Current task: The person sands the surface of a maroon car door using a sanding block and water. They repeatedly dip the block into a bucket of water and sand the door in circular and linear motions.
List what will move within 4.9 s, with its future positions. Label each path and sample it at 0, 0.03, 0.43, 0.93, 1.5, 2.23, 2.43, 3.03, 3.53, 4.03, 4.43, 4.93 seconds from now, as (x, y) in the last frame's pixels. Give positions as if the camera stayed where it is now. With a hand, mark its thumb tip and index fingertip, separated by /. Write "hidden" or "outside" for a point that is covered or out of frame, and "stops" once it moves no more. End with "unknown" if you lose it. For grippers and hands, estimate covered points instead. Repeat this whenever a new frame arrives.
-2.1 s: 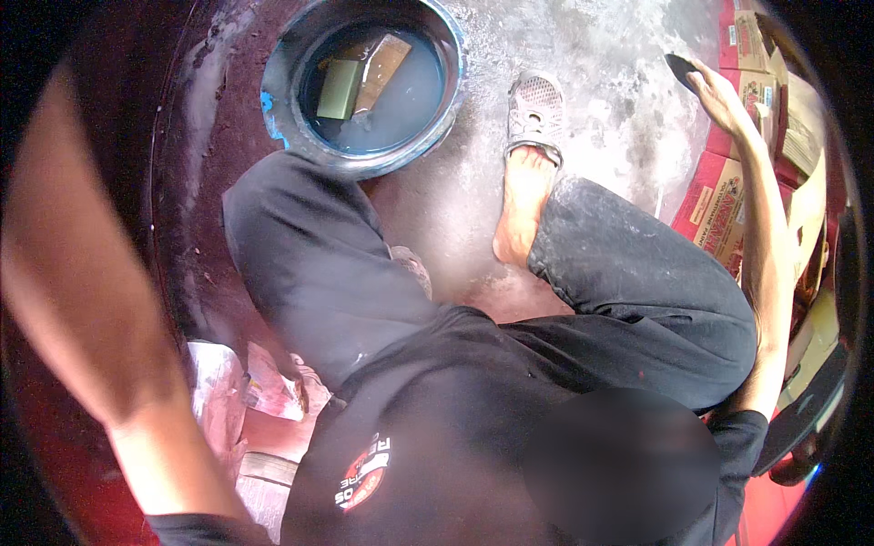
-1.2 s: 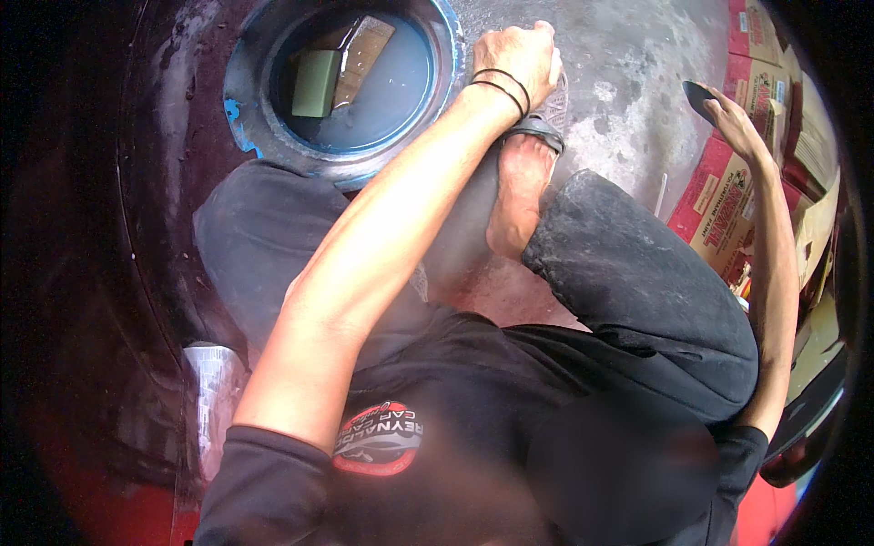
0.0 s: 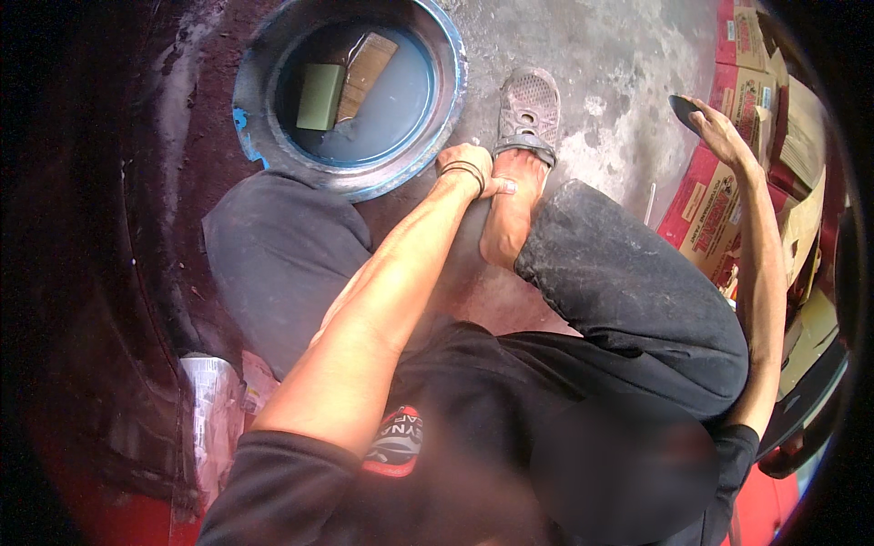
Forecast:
sanding block wrapped in dark sandpaper: (687, 113) (686, 112) (686, 112) (676, 120) (670, 120) (638, 40) outside (392, 92) (332, 6) hidden hidden hidden
left hand: (517, 193)/(475, 175) (517, 192)/(475, 175) (507, 137)/(472, 163) (508, 192)/(468, 196) (518, 199)/(484, 203) (538, 90)/(511, 79) (319, 27)/outside (289, 113)/(266, 63) unknown
right hand: (696, 113)/(685, 95) (696, 113)/(684, 95) (695, 113)/(685, 95) (688, 122)/(676, 106) (682, 123)/(670, 105) (655, 56)/(631, 26) (576, 13)/outside (394, 107)/(376, 75) (381, 129)/(380, 121) unknown

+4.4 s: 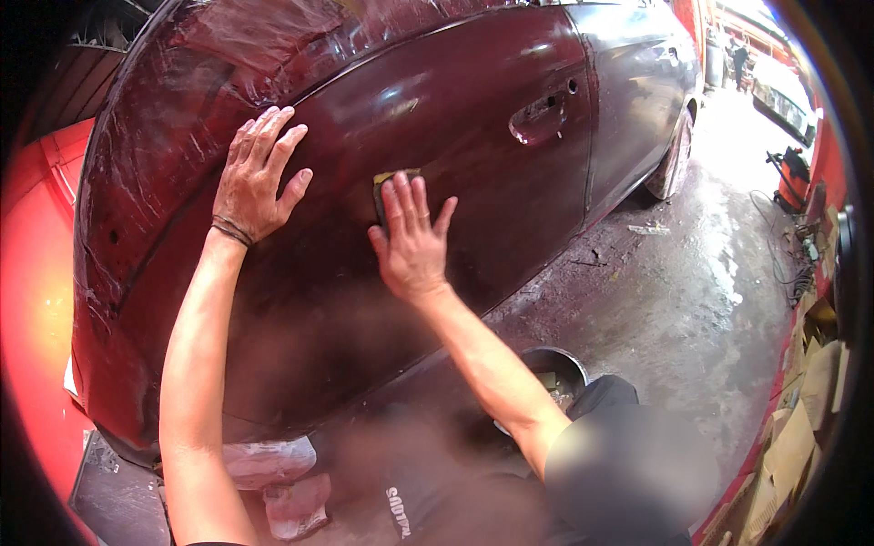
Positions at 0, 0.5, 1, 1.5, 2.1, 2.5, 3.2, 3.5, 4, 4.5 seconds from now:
sanding block wrapped in dark sandpaper: (395, 194) (424, 147) (561, 78) (582, 68) (531, 73) (460, 95) (545, 72) (483, 100) (562, 96) (576, 81)
right hand: (372, 231)/(390, 184) (392, 178)/(428, 134) (543, 73)/(567, 74) (568, 62)/(583, 62) (517, 77)/(546, 64) (432, 132)/(467, 92) (528, 78)/(555, 62) (447, 117)/(490, 90) (547, 101)/(568, 90) (568, 81)/(580, 74)

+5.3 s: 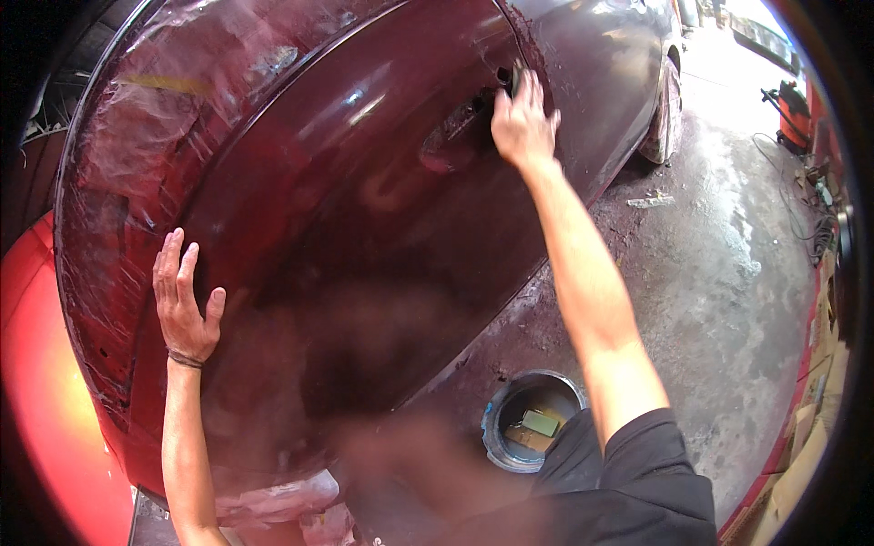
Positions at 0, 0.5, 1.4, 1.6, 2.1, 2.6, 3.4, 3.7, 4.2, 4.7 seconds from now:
sanding block wrapped in dark sandpaper: (519, 81) (413, 114) (301, 269) (259, 355) (280, 336) (285, 349) (396, 239) (414, 241) (380, 276) (446, 259)
right hand: (505, 90)/(533, 72) (387, 133)/(436, 94) (289, 299)/(292, 257) (262, 371)/(252, 339) (279, 354)/(278, 319) (287, 368)/(279, 335) (368, 277)/(391, 234) (388, 275)/(408, 240) (355, 308)/(379, 275) (409, 283)/(440, 257)

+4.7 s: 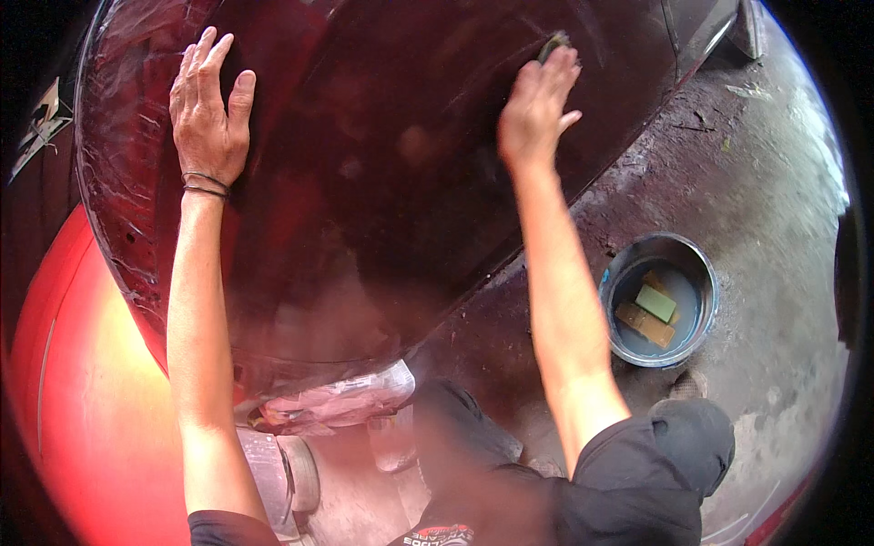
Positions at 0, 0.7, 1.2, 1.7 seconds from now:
sanding block wrapped in dark sandpaper: (554, 56) (485, 155) (487, 200) (504, 205)
right hand: (510, 82)/(546, 58) (447, 189)/(486, 151) (459, 216)/(494, 183) (474, 216)/(509, 189)

